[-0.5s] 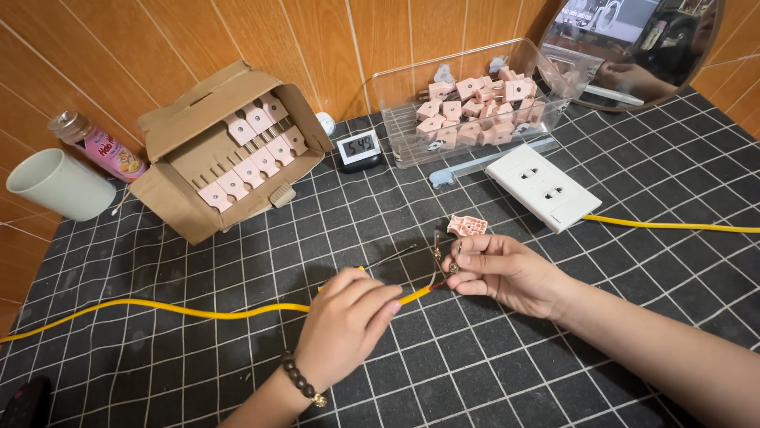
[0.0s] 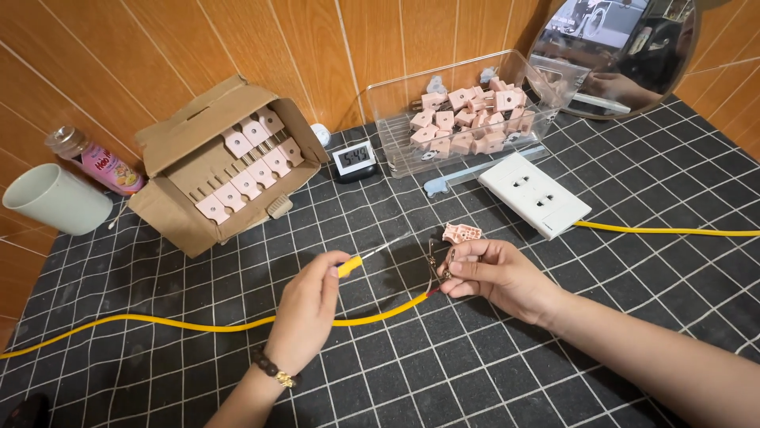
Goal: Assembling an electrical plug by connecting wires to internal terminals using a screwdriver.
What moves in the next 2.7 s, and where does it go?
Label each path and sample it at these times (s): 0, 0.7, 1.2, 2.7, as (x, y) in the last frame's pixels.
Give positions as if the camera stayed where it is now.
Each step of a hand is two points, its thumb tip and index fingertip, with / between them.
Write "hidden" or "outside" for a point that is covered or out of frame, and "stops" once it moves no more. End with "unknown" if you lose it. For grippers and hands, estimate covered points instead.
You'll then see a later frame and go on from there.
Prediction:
yellow-handled screwdriver: (360, 259) (373, 289) (381, 289) (384, 291)
left hand: (336, 271)/(348, 257) (354, 289)/(367, 291) (365, 303)/(380, 308) (381, 306)/(384, 291)

